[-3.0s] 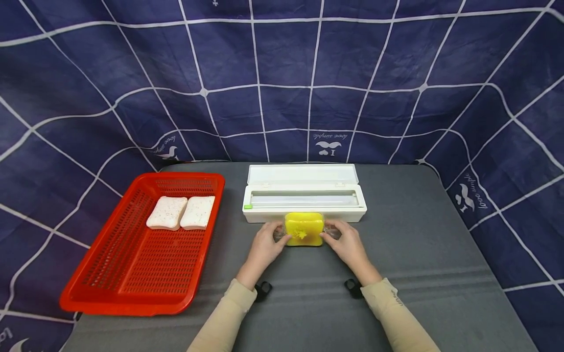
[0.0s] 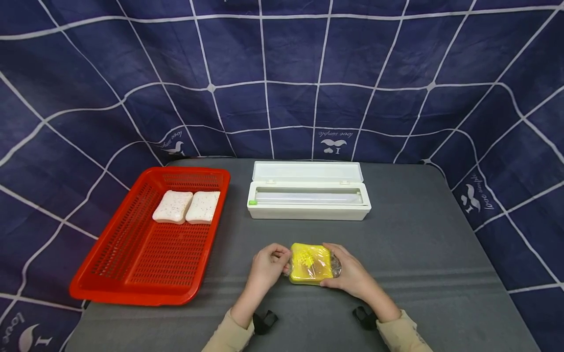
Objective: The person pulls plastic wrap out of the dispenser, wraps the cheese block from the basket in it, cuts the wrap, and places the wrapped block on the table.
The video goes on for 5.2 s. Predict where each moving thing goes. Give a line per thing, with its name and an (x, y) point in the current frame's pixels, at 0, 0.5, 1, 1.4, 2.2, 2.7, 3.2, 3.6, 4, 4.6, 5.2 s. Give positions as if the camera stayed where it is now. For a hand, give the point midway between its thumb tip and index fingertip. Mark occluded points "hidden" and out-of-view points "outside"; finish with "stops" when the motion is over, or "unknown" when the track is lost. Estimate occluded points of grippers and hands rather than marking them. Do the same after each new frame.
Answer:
left hand: (287, 257) (302, 263) (318, 285) (292, 258) (303, 261) (293, 265) stops
right hand: (319, 267) (318, 267) (318, 266) (319, 266) (318, 267) (318, 267) (327, 259) (344, 256) (340, 252) (309, 262) (330, 254)

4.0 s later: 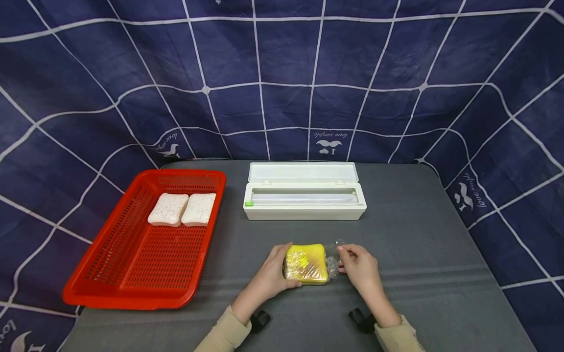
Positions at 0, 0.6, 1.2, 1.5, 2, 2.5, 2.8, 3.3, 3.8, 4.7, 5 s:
yellow cheese block in plastic wrap: (307, 264) (307, 264) (308, 264) (307, 265) (307, 265) (308, 265) (308, 265) (309, 263) (307, 248) (307, 269) (308, 269)
left hand: (294, 266) (296, 267) (293, 265) (289, 262) (292, 263) (284, 255) (289, 257) (287, 250) (283, 246) (290, 270) (294, 275)
right hand: (337, 252) (306, 262) (327, 254) (335, 263) (323, 271) (326, 261) (317, 254) (319, 250) (324, 250) (322, 272) (318, 275)

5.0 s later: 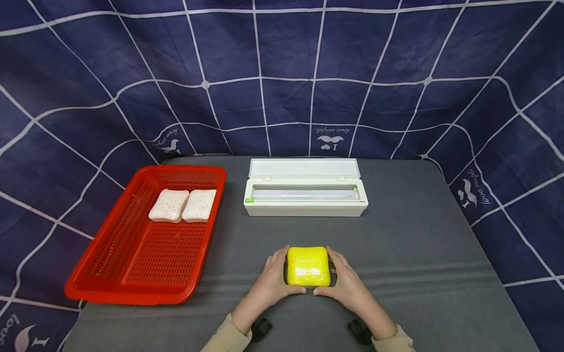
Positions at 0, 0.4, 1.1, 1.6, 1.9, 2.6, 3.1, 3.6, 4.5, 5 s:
yellow cheese block in plastic wrap: (308, 266) (308, 266) (318, 262) (385, 226) stops
left hand: (294, 272) (294, 271) (275, 253) (275, 252) (278, 254) (268, 230) (253, 201) (258, 200) (259, 192) (257, 185)
right hand: (318, 272) (316, 271) (325, 262) (396, 229) (398, 225) (391, 217) (353, 196) (349, 195) (345, 194) (350, 186)

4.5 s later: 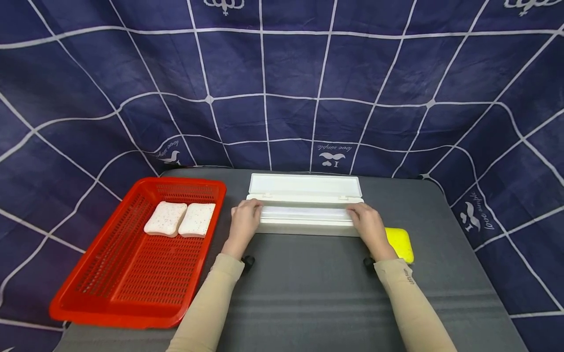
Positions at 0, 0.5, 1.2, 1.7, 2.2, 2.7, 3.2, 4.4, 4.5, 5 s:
clear plastic wrap sheet: (305, 210) (307, 204) (308, 193) (312, 185) (313, 174) (315, 170) (314, 181) (307, 277) stops
left hand: (258, 207) (257, 199) (253, 178) (253, 158) (250, 140) (242, 129) (237, 154) (229, 309) (235, 313) (244, 325)
right hand: (347, 212) (353, 204) (363, 184) (373, 167) (386, 149) (397, 139) (401, 168) (379, 315) (373, 321) (362, 331)

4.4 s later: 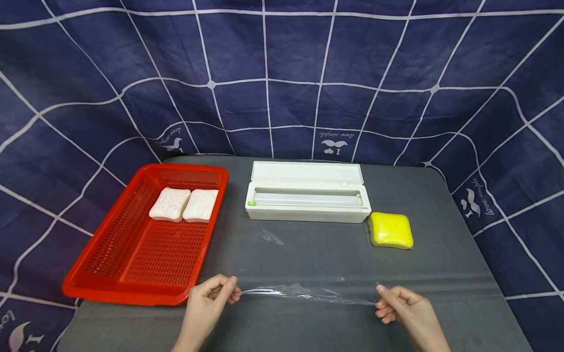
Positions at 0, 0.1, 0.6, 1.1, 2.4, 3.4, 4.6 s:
left hand: (232, 290) (237, 294) (246, 306) (247, 303) (238, 281) (181, 190) (193, 206)
right hand: (378, 298) (372, 304) (361, 313) (356, 308) stops

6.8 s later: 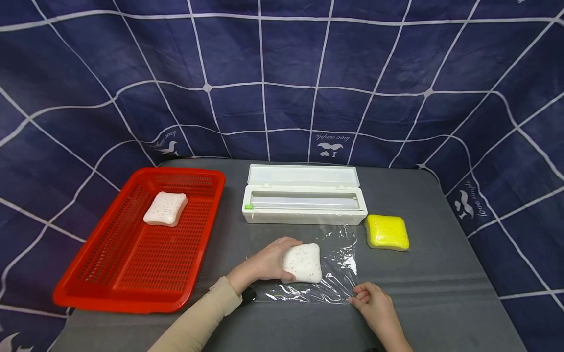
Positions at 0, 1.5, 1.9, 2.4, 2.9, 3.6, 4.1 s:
left hand: (295, 264) (254, 298) (255, 290) (256, 285) (251, 280) (251, 271) (253, 270)
right hand: (351, 301) (349, 294) (351, 294) (350, 286) (353, 280) (349, 275) (347, 274)

